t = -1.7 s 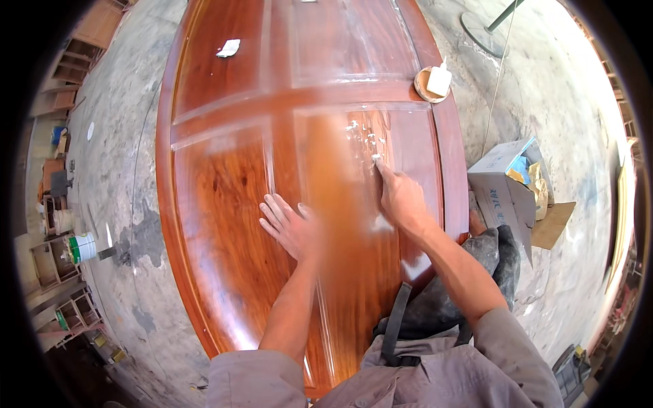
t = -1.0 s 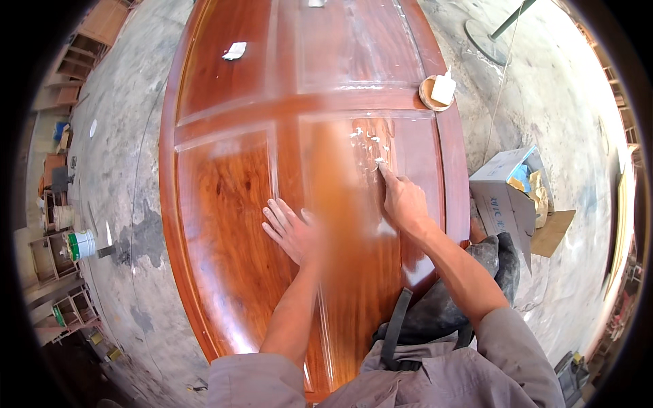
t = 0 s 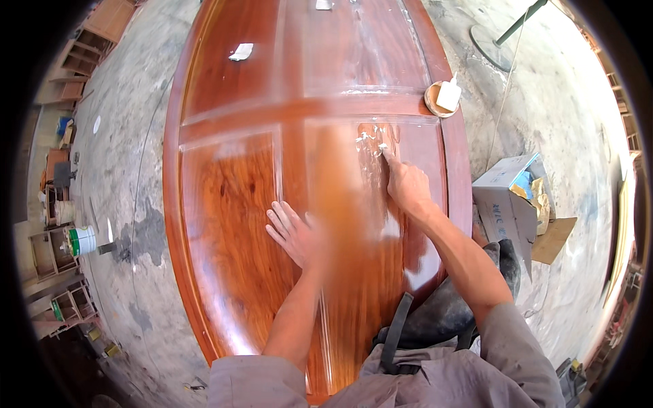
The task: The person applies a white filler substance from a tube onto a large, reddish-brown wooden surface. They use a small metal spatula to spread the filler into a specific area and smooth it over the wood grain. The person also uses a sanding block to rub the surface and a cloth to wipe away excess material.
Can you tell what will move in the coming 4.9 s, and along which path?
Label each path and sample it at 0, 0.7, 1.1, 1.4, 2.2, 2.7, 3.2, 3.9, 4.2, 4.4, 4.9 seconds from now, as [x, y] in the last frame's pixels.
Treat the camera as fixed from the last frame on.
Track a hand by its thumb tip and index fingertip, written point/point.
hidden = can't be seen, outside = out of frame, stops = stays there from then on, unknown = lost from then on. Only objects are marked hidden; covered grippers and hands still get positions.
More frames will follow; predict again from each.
small metal spatula with wooden handle: [386, 153] [386, 128] [383, 156] [385, 150] [383, 162] [380, 147] [381, 133] [376, 131] [374, 128] [374, 139] [373, 152]
right hand: [399, 173]/[386, 152] [398, 145]/[387, 123] [396, 173]/[384, 148] [399, 171]/[385, 148] [396, 182]/[383, 160] [393, 165]/[381, 144] [393, 153]/[379, 129] [390, 152]/[377, 130] [389, 150]/[375, 126] [388, 158]/[374, 134] [387, 169]/[373, 145]

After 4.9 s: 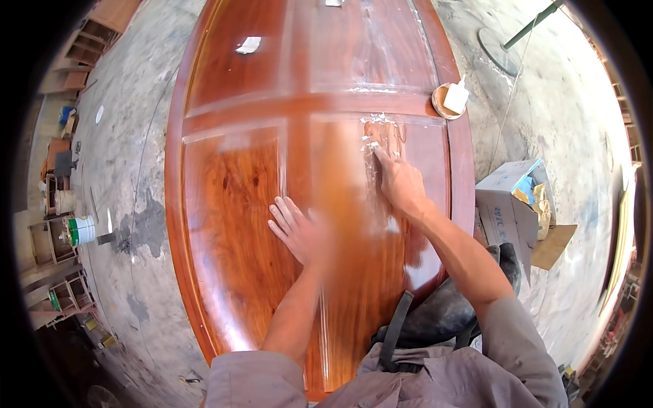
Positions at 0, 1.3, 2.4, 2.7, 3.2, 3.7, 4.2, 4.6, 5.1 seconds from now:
small metal spatula with wooden handle: [377, 151] [374, 149] [377, 134] [373, 132] [387, 219] [450, 275] [445, 313] [439, 322] [478, 314]
right hand: [391, 168]/[378, 143] [379, 168]/[374, 143] [391, 158]/[379, 132] [381, 153]/[375, 130] [396, 236]/[387, 210] [453, 286]/[452, 284] [446, 320]/[445, 317] [446, 327]/[447, 326] [476, 320]/[473, 321]

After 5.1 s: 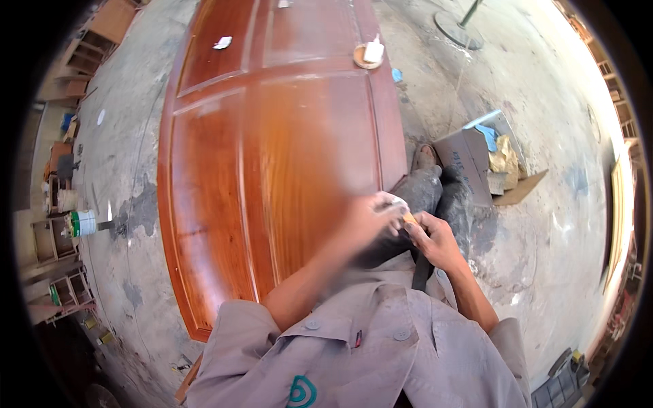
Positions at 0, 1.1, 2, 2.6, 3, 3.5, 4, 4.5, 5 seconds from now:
small metal spatula with wooden handle: [409, 219] [470, 204] [469, 202] [470, 203] [473, 203] [475, 201] [474, 199] [476, 192] [361, 183]
left hand: [394, 204]/[398, 206] [302, 109]/[301, 89] [303, 101]/[305, 84] [306, 102]/[302, 84] [304, 120]/[302, 101] [303, 161]/[298, 136] [310, 193]/[301, 164] [314, 191]/[303, 167] [210, 193]/[196, 192]
right hand: [408, 224]/[407, 229] [465, 200]/[463, 195] [465, 196]/[462, 193] [468, 196]/[463, 195] [469, 196]/[464, 194] [470, 193]/[466, 192] [468, 190]/[466, 189] [469, 189]/[468, 187] [372, 193]/[363, 173]

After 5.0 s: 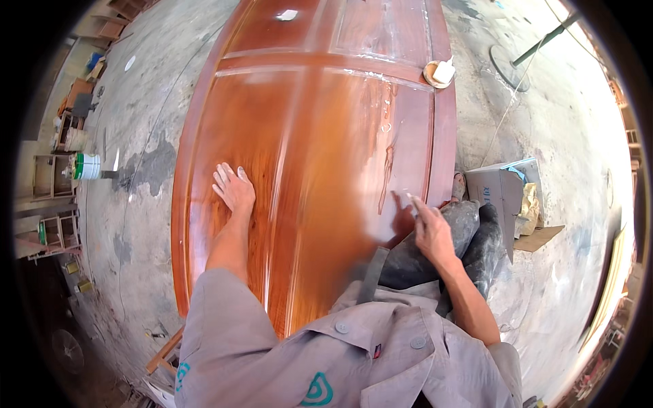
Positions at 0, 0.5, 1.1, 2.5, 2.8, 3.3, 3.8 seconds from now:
small metal spatula with wooden handle: [413, 203] [366, 182] [365, 187] [372, 193] [364, 189] [362, 194] [360, 174]
right hand: [421, 215]/[418, 194] [370, 200]/[367, 177] [369, 198]/[358, 195] [377, 213]/[376, 190] [371, 214]/[367, 186] [372, 217]/[367, 190] [365, 196]/[363, 166]

